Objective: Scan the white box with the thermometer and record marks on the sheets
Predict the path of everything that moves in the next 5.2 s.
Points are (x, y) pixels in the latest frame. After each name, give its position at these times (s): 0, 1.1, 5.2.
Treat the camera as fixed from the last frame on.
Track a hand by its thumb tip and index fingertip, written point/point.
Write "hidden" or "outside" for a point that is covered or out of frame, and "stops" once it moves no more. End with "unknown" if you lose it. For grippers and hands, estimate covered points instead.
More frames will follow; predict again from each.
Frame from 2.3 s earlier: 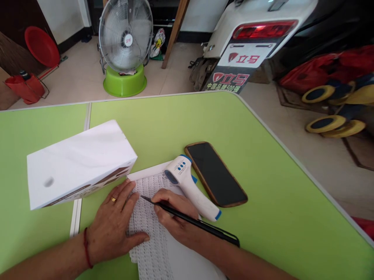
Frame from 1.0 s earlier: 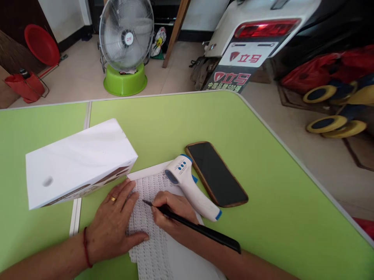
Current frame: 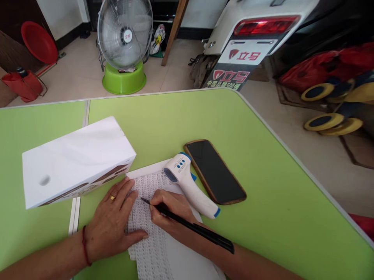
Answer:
white NutriMotion box: (79, 163) (79, 163) (93, 165)
white and blue infrared thermometer: (189, 184) (189, 184) (196, 214)
black pen: (188, 223) (190, 226) (171, 210)
left hand: (146, 232)/(140, 193) (146, 231)/(140, 194) (99, 209)/(85, 175)
right hand: (157, 205)/(157, 212) (159, 206)/(158, 213) (185, 210)/(190, 197)

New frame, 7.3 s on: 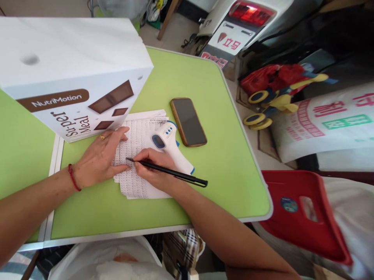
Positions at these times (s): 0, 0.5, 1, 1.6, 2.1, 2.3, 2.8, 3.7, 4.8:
white and blue infrared thermometer: (172, 146) (172, 146) (172, 146) (172, 146) (172, 146) (172, 146) (172, 146) (172, 146) (168, 139)
black pen: (167, 171) (169, 170) (171, 172) (171, 171) (164, 177) (167, 177) (169, 174) (172, 178) (144, 172)
left hand: (127, 165)/(132, 132) (127, 165)/(132, 132) (127, 166)/(132, 132) (127, 165)/(132, 131) (127, 164)/(132, 134) (127, 167)/(133, 135) (127, 168)/(133, 135) (128, 167)/(127, 151) unknown
right hand: (137, 164)/(135, 165) (137, 165)/(136, 166) (138, 165)/(138, 166) (140, 164)/(140, 165) (135, 169)/(134, 171) (137, 169)/(135, 172) (139, 168)/(138, 171) (143, 164)/(141, 168) (155, 147)/(167, 136)

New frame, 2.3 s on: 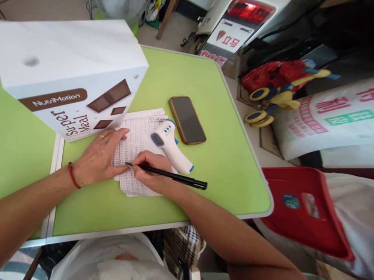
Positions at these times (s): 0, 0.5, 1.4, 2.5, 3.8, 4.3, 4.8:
white NutriMotion box: (74, 79) (74, 79) (74, 79) hidden (113, 126) stops
white and blue infrared thermometer: (171, 145) (171, 145) (171, 145) (166, 137) (131, 172) stops
black pen: (166, 174) (169, 172) (173, 175) (133, 203) stops
left hand: (126, 165)/(131, 133) (127, 166)/(132, 134) (128, 165)/(127, 150) unknown
right hand: (136, 167)/(134, 170) (138, 166)/(137, 169) (142, 163)/(140, 166) (154, 145)/(166, 135) (102, 179)/(110, 172) (101, 174)/(109, 175) (101, 174)/(109, 174)

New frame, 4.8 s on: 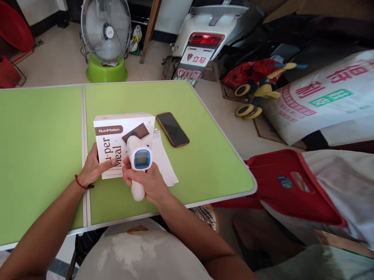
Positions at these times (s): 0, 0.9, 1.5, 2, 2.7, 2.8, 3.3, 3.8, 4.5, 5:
white NutriMotion box: (123, 143) (110, 134) (94, 123) (104, 122) (119, 125) stops
white and blue infrared thermometer: (139, 165) (158, 153) (149, 161) (157, 162) (162, 161) stops
black pen: (143, 184) (143, 184) (143, 184) (143, 184) (143, 184) (142, 183) (156, 180) (150, 168) (148, 173) (148, 174)
left hand: (117, 160)/(111, 146) (108, 155)/(97, 138) (99, 148)/(82, 133) (109, 150)/(100, 135) unknown
right hand: (124, 172)/(127, 172) (147, 166)/(151, 159) (149, 171)/(150, 158) (154, 170)/(155, 159) (138, 177)/(138, 172) (136, 178)/(132, 172) (136, 174)/(130, 173) (131, 173)/(132, 172) (130, 176)/(132, 177) (131, 178)/(132, 179)

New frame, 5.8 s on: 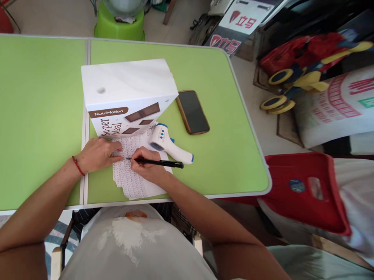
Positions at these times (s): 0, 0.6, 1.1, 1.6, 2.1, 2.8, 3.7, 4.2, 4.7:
white NutriMotion box: (129, 98) (129, 98) (129, 98) (123, 103) (114, 123) (116, 124) (117, 124) (118, 125) (94, 103)
white and blue infrared thermometer: (170, 146) (170, 146) (170, 146) (163, 142) (163, 171) (136, 170) (136, 171) (137, 171) (159, 142)
black pen: (155, 162) (156, 163) (145, 154) (144, 158) stops
left hand: (120, 157)/(117, 152) (119, 157)/(116, 152) (98, 130)/(81, 120) (113, 131)/(83, 92) (104, 132)/(107, 118) (109, 134)/(112, 120) (110, 134)/(113, 120) (110, 135)/(113, 121) (92, 127)/(78, 97)
right hand: (132, 161)/(134, 163) (134, 159)/(135, 161) (140, 167)/(147, 164) (164, 149)/(165, 134) (157, 181)/(145, 161) (123, 174)/(124, 177) (122, 173)/(125, 178) (123, 174)/(125, 176) (154, 152)/(155, 144)

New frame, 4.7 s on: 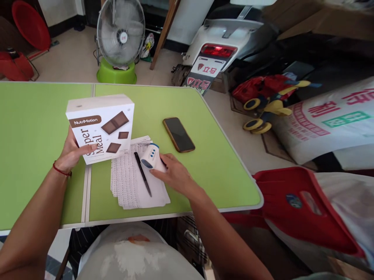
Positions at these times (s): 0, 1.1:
white NutriMotion box: (102, 129) (117, 132)
black pen: (143, 174) (160, 170)
left hand: (99, 147)/(89, 124) (113, 157)/(108, 142)
right hand: (152, 170)/(153, 162) (154, 171)/(157, 174)

